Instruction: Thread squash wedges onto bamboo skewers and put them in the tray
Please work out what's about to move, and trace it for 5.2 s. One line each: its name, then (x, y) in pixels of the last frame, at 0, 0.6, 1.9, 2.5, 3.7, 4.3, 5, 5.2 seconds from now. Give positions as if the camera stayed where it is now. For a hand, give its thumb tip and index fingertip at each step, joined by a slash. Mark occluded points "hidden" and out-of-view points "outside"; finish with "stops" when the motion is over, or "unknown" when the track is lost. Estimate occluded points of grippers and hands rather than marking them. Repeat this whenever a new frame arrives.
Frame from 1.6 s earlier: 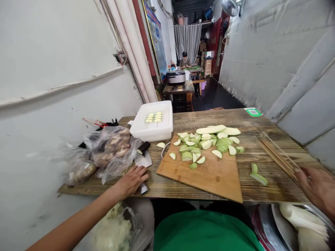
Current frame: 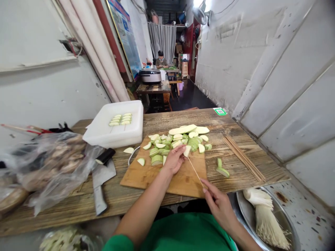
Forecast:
single bamboo skewer: (196, 173) (196, 170) (197, 170) (194, 154) (196, 152) stops
pale green squash wedge: (187, 151) (186, 150) (188, 153) (178, 145) (175, 146) (177, 146) stops
left hand: (187, 148)/(187, 146) (184, 148)/(185, 145) (187, 149)/(188, 148) (177, 143)/(177, 140) (171, 142)/(171, 141) (173, 143)/(172, 142) stops
right hand: (205, 190)/(200, 179) (205, 188)/(199, 178) (206, 188)/(201, 179) (201, 161)/(194, 155) (189, 149)/(183, 147) stops

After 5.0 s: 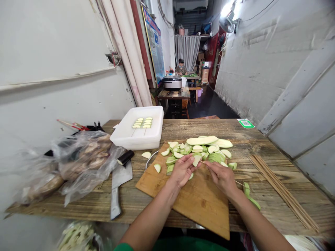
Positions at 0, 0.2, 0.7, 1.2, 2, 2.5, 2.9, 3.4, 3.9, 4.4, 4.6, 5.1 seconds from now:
single bamboo skewer: (219, 172) (219, 172) (219, 173) (218, 169) (215, 168) (218, 159) (223, 152) (223, 154) (209, 166) (206, 165) stops
pale green squash wedge: (197, 160) (197, 160) (196, 160) (194, 158) (197, 160) (210, 154) (223, 151) (222, 152) (205, 162) stops
left hand: (194, 158)/(194, 155) (194, 158)/(194, 155) (193, 157)/(193, 155) (191, 155)/(190, 154) (195, 158)/(194, 156) (199, 161)/(197, 153) (198, 165)/(206, 157) (200, 162)/(199, 162) (187, 146)/(185, 144) (180, 145)/(179, 143) stops
right hand: (210, 168)/(203, 164) (210, 168)/(203, 163) (205, 165)/(200, 162) (211, 166)/(206, 165) (209, 166)/(204, 165) (215, 160)/(210, 157) (226, 157)/(222, 154) (226, 158)/(221, 154) (211, 167)/(206, 165) stops

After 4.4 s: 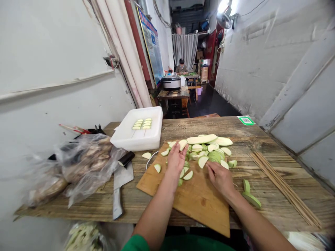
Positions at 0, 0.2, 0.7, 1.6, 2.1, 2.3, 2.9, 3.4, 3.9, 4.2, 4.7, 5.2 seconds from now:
left hand: (179, 144)/(178, 142) (179, 145)/(177, 143) (179, 144)/(178, 143) (183, 145)/(182, 142) (180, 144)/(181, 144) stops

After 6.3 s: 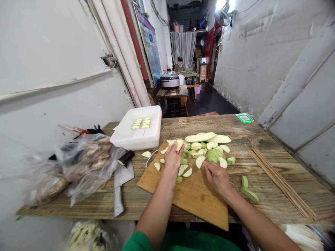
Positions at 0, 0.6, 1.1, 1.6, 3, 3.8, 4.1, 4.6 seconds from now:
pale green squash wedge: (180, 144) (181, 144) stops
left hand: (176, 143)/(176, 143) (179, 142)/(179, 143) (180, 142)/(180, 143) (182, 143)/(182, 144) (183, 144)/(183, 145) (179, 142)/(179, 144) stops

